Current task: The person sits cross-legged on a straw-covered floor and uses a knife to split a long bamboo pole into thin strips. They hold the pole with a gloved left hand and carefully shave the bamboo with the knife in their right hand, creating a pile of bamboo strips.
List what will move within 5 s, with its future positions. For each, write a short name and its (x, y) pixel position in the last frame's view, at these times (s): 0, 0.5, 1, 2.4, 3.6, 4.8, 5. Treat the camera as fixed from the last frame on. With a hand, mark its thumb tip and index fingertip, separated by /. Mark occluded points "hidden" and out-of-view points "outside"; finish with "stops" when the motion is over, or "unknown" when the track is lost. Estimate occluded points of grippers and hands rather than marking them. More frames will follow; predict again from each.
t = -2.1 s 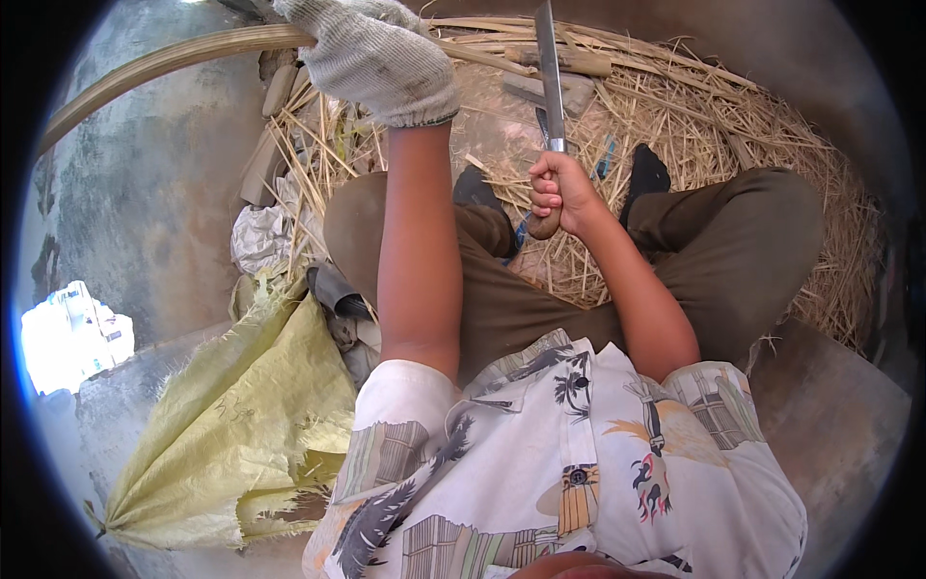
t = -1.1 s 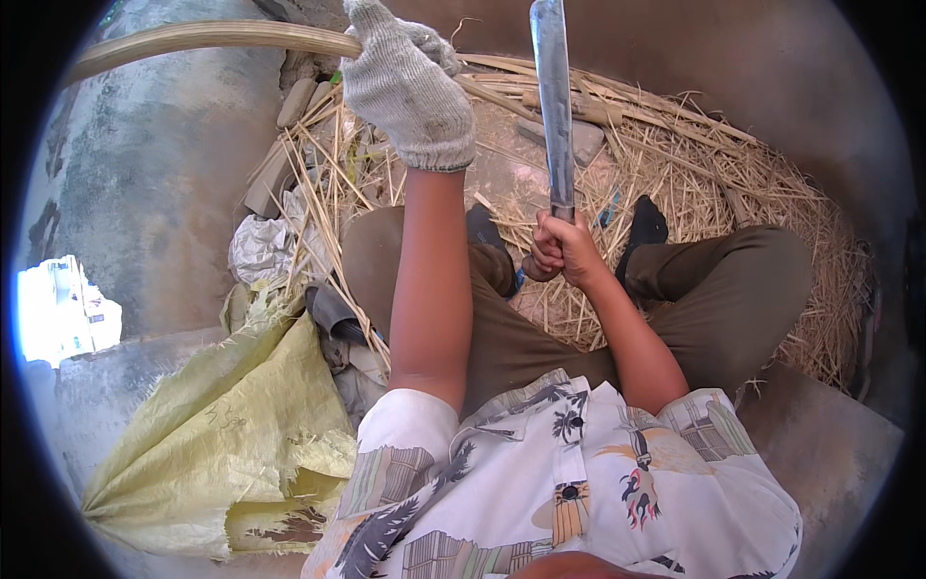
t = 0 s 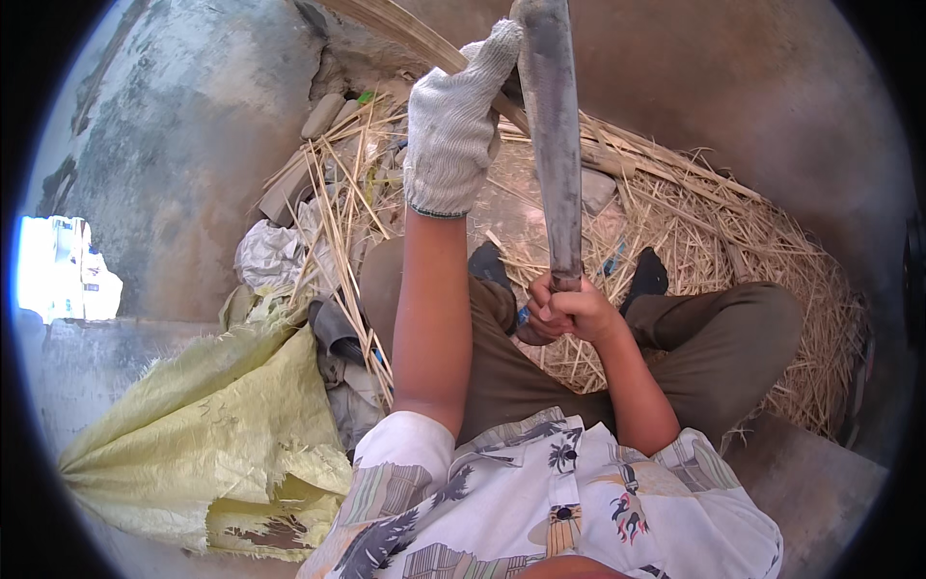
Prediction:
long bamboo strip: (420, 39) (380, 40) (359, 75) (360, 86) (352, 99) (373, 78) (393, 93)
wooden-handled machete: (557, 166) (565, 166) (612, 185) (615, 178) (571, 200) (575, 197) (642, 190)
left hand: (496, 93)/(517, 32) (463, 61)/(433, 18) (388, 45)/(455, 105) (378, 65)/(447, 113) (376, 75)/(460, 109) (372, 65)/(456, 104) (379, 39)/(462, 100)
right hand: (546, 313)/(567, 309) (547, 297)/(565, 299) (571, 257)/(576, 274) (574, 250)/(577, 264) (567, 267)/(574, 281) (559, 257)/(567, 268) (575, 252)/(578, 268)

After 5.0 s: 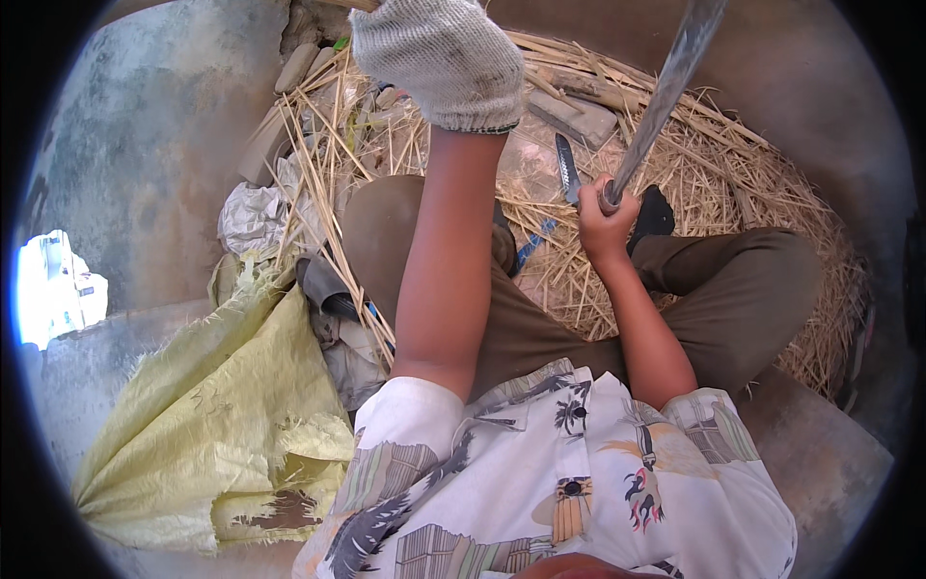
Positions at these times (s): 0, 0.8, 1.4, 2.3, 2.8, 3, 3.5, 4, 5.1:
long bamboo strip: (359, 4) outside (418, 59) (327, 120) (318, 124) (321, 123) (280, 174) (276, 247) (242, 223)
wooden-handled machete: (651, 123) (577, 146) (592, 119) (578, 90) (527, 89) (468, 105) (487, 93) (558, 75) (521, 82)
left hand: outside/(448, 6) outside/(452, 17) (157, 92)/(274, 79) (92, 246)/(163, 239) (89, 285)/(155, 268) (89, 293)/(161, 274) (96, 410)/(145, 390) (111, 458)/(158, 449) (104, 450)/(142, 444)
right hand: (580, 188)/(583, 205) (578, 201)/(586, 217) (584, 190)/(590, 207) (582, 175)/(590, 190) (545, 189)/(553, 203) (532, 196)/(543, 200) (534, 195)/(540, 196) (566, 183)/(570, 189) (566, 187)/(572, 182)

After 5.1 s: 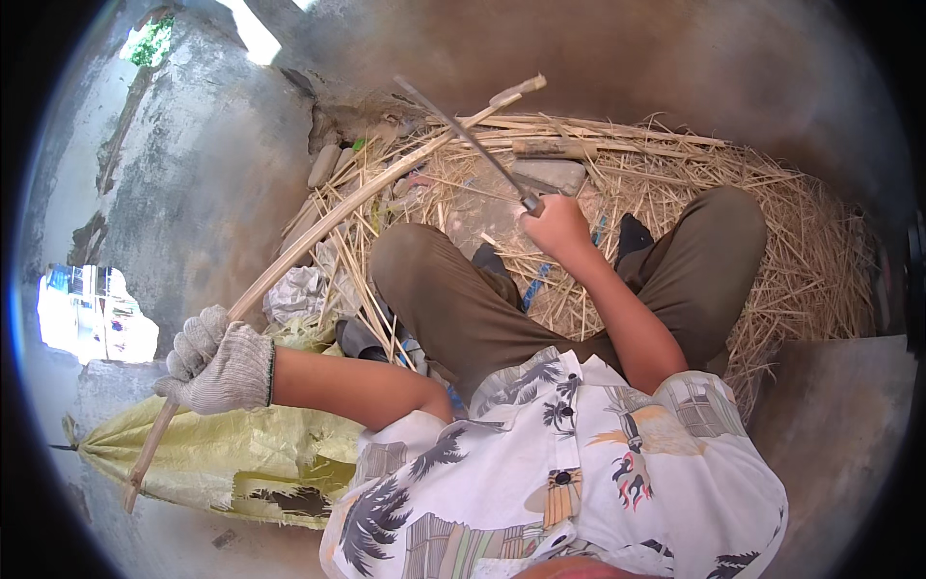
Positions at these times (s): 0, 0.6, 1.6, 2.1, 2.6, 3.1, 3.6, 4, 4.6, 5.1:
long bamboo strip: (304, 243) (315, 252) (378, 77) (465, 81) (458, 81) (410, 48) (412, 46) (399, 49) (403, 51) (411, 51)
wooden-handled machete: (482, 151) (455, 158) (584, 133) (569, 170) (564, 177) (552, 173) (542, 180) (582, 149) (551, 157) (551, 184)
left hand: (155, 383)/(196, 378) (153, 406)/(190, 405) (365, 77)/(419, 95) (360, 38)/(419, 65) (334, 51)/(405, 67) (338, 56)/(416, 71) (340, 49)/(416, 69) (345, 43)/(416, 70) (347, 48)/(415, 71) (356, 42)/(426, 71)
right hand: (529, 220)/(536, 217) (527, 211)/(530, 206) (570, 179)/(580, 187) (558, 216)/(564, 234) (556, 225)/(561, 233) (550, 231)/(557, 242) (549, 233)/(555, 245) (555, 212)/(560, 224) (552, 219)/(560, 232) (555, 240)/(558, 249)

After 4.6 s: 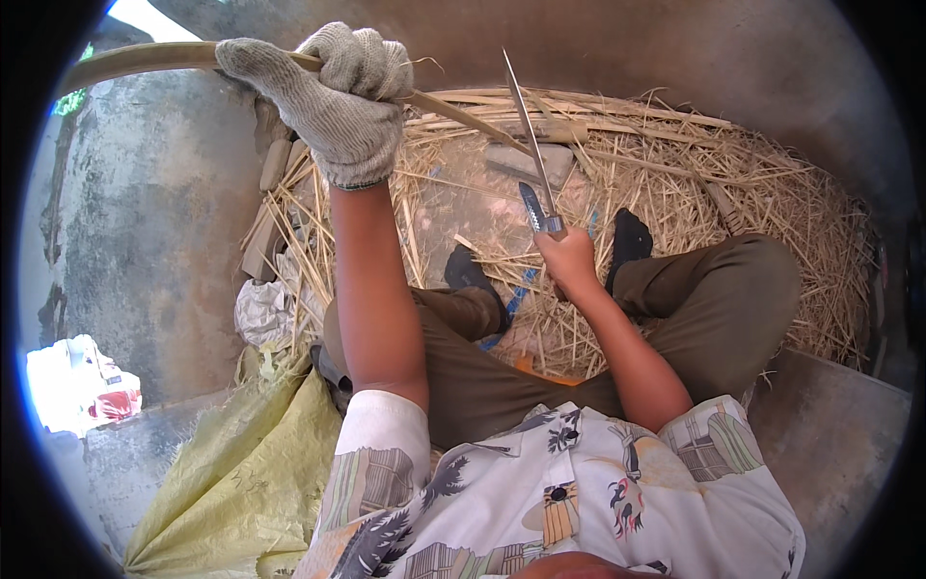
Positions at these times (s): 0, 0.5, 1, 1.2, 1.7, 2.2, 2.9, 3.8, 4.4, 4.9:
long bamboo strip: (304, 62) (313, 64) (308, 66) (306, 70) (303, 73) (297, 72) (352, 103) (292, 163) (270, 236) (287, 254)
wooden-handled machete: (537, 156) (536, 184) (537, 184) (540, 183) (541, 191) (536, 187) (533, 164) (493, 119) (549, 109) (502, 116)
left hand: (210, 88)/(331, 89) (211, 81)/(346, 88) (202, 102)/(332, 101) (207, 100)/(329, 102) (205, 100)/(326, 103) (196, 114)/(319, 105) (158, 158)/(257, 137) (57, 389)/(122, 333) unknown
right hand: (539, 234)/(550, 251) (542, 254)/(547, 265) (540, 251)/(546, 265) (540, 245)/(547, 258) (538, 256)/(543, 264) (546, 249)/(554, 264) (540, 234)/(552, 241) (542, 213)/(551, 218) (555, 203)/(560, 216) (547, 207)/(554, 209)

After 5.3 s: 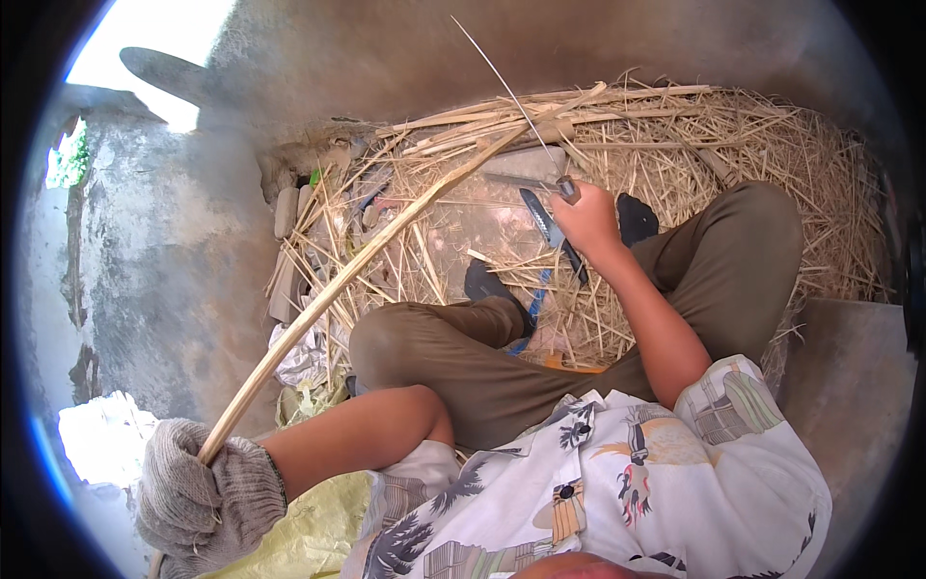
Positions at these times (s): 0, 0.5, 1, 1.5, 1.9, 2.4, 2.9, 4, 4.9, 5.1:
long bamboo strip: (311, 314) (296, 296) (311, 307) (319, 316) (311, 302) (339, 288) (327, 298) (358, 86) (344, 159) (339, 170)
wooden-handled machete: (525, 116) (458, 150) (527, 134) (551, 106) (450, 160) (548, 114) (566, 118) (567, 133) (506, 175) (504, 196)
left hand: (167, 569)/(196, 546) (158, 556)/(194, 538) (170, 577)/(191, 539) outside/(205, 557) outside/(205, 559) outside/(207, 560) (165, 578)/(196, 559) (406, 106)/(382, 112) (199, 212)/(273, 185) (204, 213)/(270, 196)
right hand: (555, 197)/(561, 206) (529, 219)/(539, 217) (550, 210)/(556, 212) (569, 189)/(577, 190) (529, 223)/(543, 217) (566, 195)/(572, 198) (582, 193)/(588, 195) (559, 203)/(563, 216) (514, 247)/(521, 262) (512, 259)/(520, 272)

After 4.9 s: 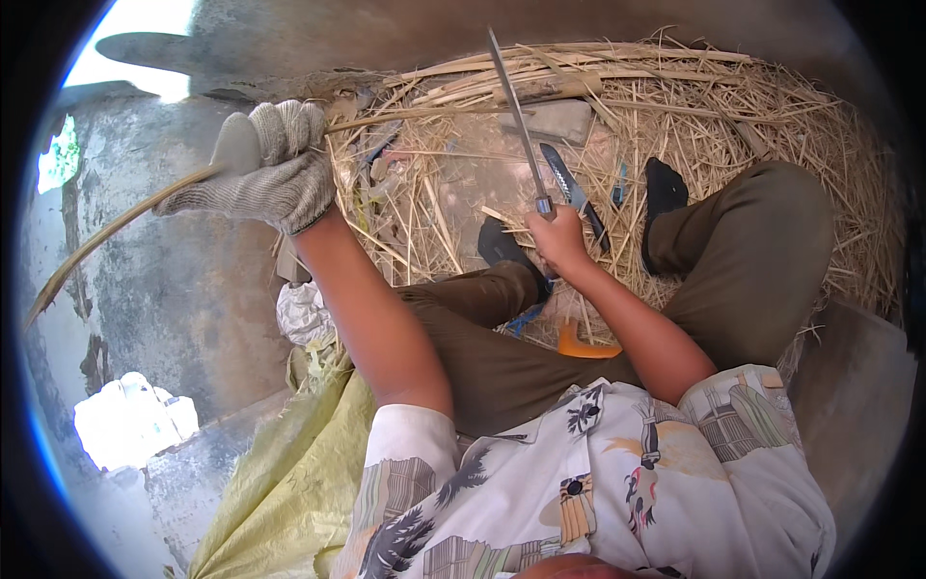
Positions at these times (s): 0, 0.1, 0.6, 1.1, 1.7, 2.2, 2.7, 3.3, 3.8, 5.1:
long bamboo strip: (330, 129) (326, 141) (340, 134) (353, 117) (362, 116) (363, 115) (361, 110) (358, 110) (304, 121) (280, 115)
wooden-handled machete: (522, 133) (520, 156) (515, 147) (526, 142) (512, 138) (514, 136) (517, 127) (557, 123) (525, 120) (528, 127)
left hand: (175, 211)/(249, 170) (181, 209)/(249, 181) (217, 160)/(264, 165) (199, 174)/(267, 158) (203, 148)/(277, 145) (180, 203)/(273, 156) (195, 164)/(274, 146) (204, 155)/(276, 141) (198, 174)/(285, 141) (183, 210)/(306, 131)
right hand: (530, 213)/(537, 230) (527, 224)/(535, 240) (534, 220)/(543, 230) (546, 212)/(554, 224) (544, 214)/(553, 224) (543, 214)/(553, 223) (541, 211)/(550, 223) (558, 197)/(568, 213) (544, 198)/(555, 213) (543, 205)/(553, 220)

